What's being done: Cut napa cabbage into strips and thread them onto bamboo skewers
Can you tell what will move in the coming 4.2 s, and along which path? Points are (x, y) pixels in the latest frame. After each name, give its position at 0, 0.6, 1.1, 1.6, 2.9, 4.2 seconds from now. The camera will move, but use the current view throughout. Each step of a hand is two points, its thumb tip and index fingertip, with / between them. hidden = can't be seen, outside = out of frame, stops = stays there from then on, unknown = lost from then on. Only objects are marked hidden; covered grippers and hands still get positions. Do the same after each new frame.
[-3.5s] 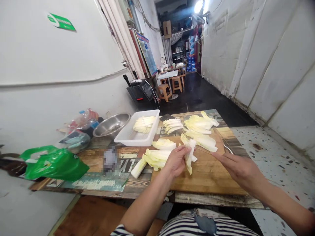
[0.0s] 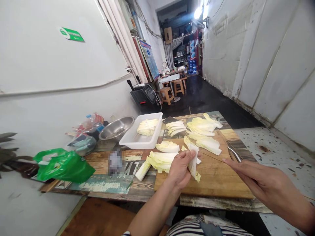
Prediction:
napa cabbage strip: (194, 163) (196, 161) (198, 163) (200, 164) (200, 162) (206, 160)
left hand: (197, 149)/(197, 155) (201, 151)/(200, 155) (205, 154)/(204, 158) (205, 157)/(204, 161) (204, 153)/(203, 156) (210, 158)/(209, 156)
right hand: (239, 171)/(223, 159) (239, 170)/(223, 160) (237, 169)/(221, 162) (240, 169)/(223, 164) (245, 172)/(227, 164) (233, 164)/(222, 162)

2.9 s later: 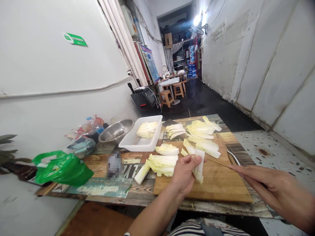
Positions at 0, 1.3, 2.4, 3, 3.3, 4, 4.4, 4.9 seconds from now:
bamboo skewer: (226, 166) (223, 163) (231, 160) (220, 158) (213, 161) (215, 165) (217, 166) (219, 166)
napa cabbage strip: (199, 165) (206, 163) (220, 159) (211, 156) (208, 159) (209, 163) (210, 164) (212, 166)
napa cabbage strip: (167, 149) (167, 149) (171, 149) (170, 145) (181, 153) (187, 158) (188, 158) (190, 158)
left hand: (203, 156)/(202, 159) (209, 161)/(209, 159) (174, 154)/(176, 152) (173, 148)/(173, 144) (184, 145)/(184, 142) (190, 148)/(190, 146) (191, 149)/(191, 146) (194, 150)/(193, 147)
right hand: (244, 175)/(226, 167) (232, 167)/(221, 165) (233, 164)/(228, 166) (221, 160)/(215, 163) (217, 166)/(210, 165) (220, 168)/(213, 166) (221, 169)/(214, 166) (222, 170)/(214, 169)

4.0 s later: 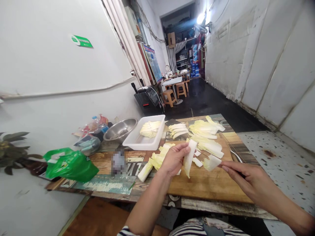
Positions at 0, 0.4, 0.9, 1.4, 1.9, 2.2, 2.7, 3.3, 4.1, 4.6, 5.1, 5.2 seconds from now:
bamboo skewer: (218, 165) (220, 166) (222, 166) (222, 163) (222, 164) (224, 166) (224, 165) (216, 163) (219, 164) (223, 165) (225, 172) (226, 172)
napa cabbage strip: (212, 163) (213, 164) (215, 166) (217, 170) (217, 171) (217, 174) (215, 174) (213, 164) (221, 166) (229, 168) (222, 177) (222, 174)
napa cabbage strip: (190, 157) (191, 157) (192, 158) (198, 162) (197, 163) (198, 166) (197, 165) (204, 163) (201, 162) (202, 161) (214, 171) (213, 167)
left hand: (192, 148)/(193, 145) (193, 148)/(194, 146) (197, 150)/(196, 147) (203, 154)/(200, 153) (201, 157)/(203, 155) (204, 158)/(204, 157) (206, 158)/(207, 157) (211, 161)/(210, 162) (200, 157)/(200, 157) (208, 162)/(205, 166) (217, 171)/(212, 172) (213, 165)/(212, 161)
right hand: (223, 168)/(216, 166) (225, 169)/(217, 166) (225, 170)/(217, 169) (229, 173)/(220, 175) (228, 171)/(220, 176) (230, 173)/(223, 183) (230, 169)/(224, 180) (220, 163)/(218, 169) (229, 170)/(229, 176) (240, 175)/(227, 173) (229, 173)/(217, 173) (229, 171)/(221, 171)

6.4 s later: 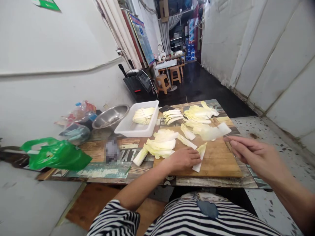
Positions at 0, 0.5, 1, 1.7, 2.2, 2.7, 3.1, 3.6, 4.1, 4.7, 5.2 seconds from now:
bamboo skewer: (220, 133) (232, 135) (218, 151) (217, 151) (218, 151) (219, 149) (218, 150) (217, 151) (219, 152) (219, 149) (218, 148)
napa cabbage strip: (216, 132) (227, 134) (215, 158) (215, 158) (216, 159) (217, 157) (217, 158) (216, 159) (217, 160) (215, 157) (214, 156)
napa cabbage strip: (200, 157) (212, 159) (196, 147) (195, 148) (196, 146) (194, 148) (194, 150) (194, 150) (196, 148) stops
left hand: (197, 164)/(202, 163) (210, 160)/(210, 160) (198, 140)/(197, 141) (197, 139)/(197, 140) (199, 138)/(198, 141) (198, 138)/(197, 140) (198, 138)/(198, 142) (198, 138)/(198, 143) (204, 142)/(200, 144) (208, 139)/(204, 142) (204, 138)/(203, 141)
right hand: (230, 142)/(224, 139) (243, 148)/(236, 143) (237, 164)/(225, 160) (237, 163)/(223, 160) (237, 164)/(225, 160) (238, 162)/(226, 158) (239, 164)/(225, 160) (237, 164)/(224, 159) (238, 166)/(223, 160) (235, 162)/(223, 159) (235, 160)/(225, 156)

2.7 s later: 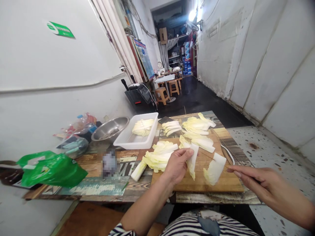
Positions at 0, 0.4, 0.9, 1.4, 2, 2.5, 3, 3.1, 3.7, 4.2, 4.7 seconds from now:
bamboo skewer: (217, 161) (216, 162) (215, 163) (217, 164) (217, 161) (216, 159) (218, 160) (218, 161) (225, 146) (217, 149) (205, 156)
napa cabbage strip: (215, 169) (215, 171) (214, 171) (216, 173) (214, 169) (212, 168) (214, 168) (214, 168) (222, 148) (214, 152) (203, 160)
napa cabbage strip: (192, 161) (192, 162) (192, 162) (194, 160) (197, 158) (196, 159) (198, 160) (199, 161) (212, 143) (204, 147) (194, 157)
napa cabbage strip: hidden hidden hidden hidden hidden hidden hidden (166, 146) (168, 147) (173, 148) (175, 150)
left hand: (195, 150)/(195, 152) (195, 150)/(196, 154) (196, 150)/(196, 155) (201, 154)/(198, 155) (205, 151)/(202, 154) (201, 150)/(201, 153) (206, 152)/(203, 154) (208, 154)/(206, 157) (170, 149)/(173, 147) (176, 149)/(177, 145) (177, 143)/(176, 141)
right hand: (236, 174)/(224, 170) (237, 176)/(224, 172) (235, 176)/(223, 172) (236, 179)/(222, 172) (233, 175)/(222, 171) (233, 172)/(224, 168) (235, 174)/(223, 175) (233, 172)/(220, 172) (240, 162)/(233, 156) (228, 165)/(224, 161) (217, 169)/(210, 165)

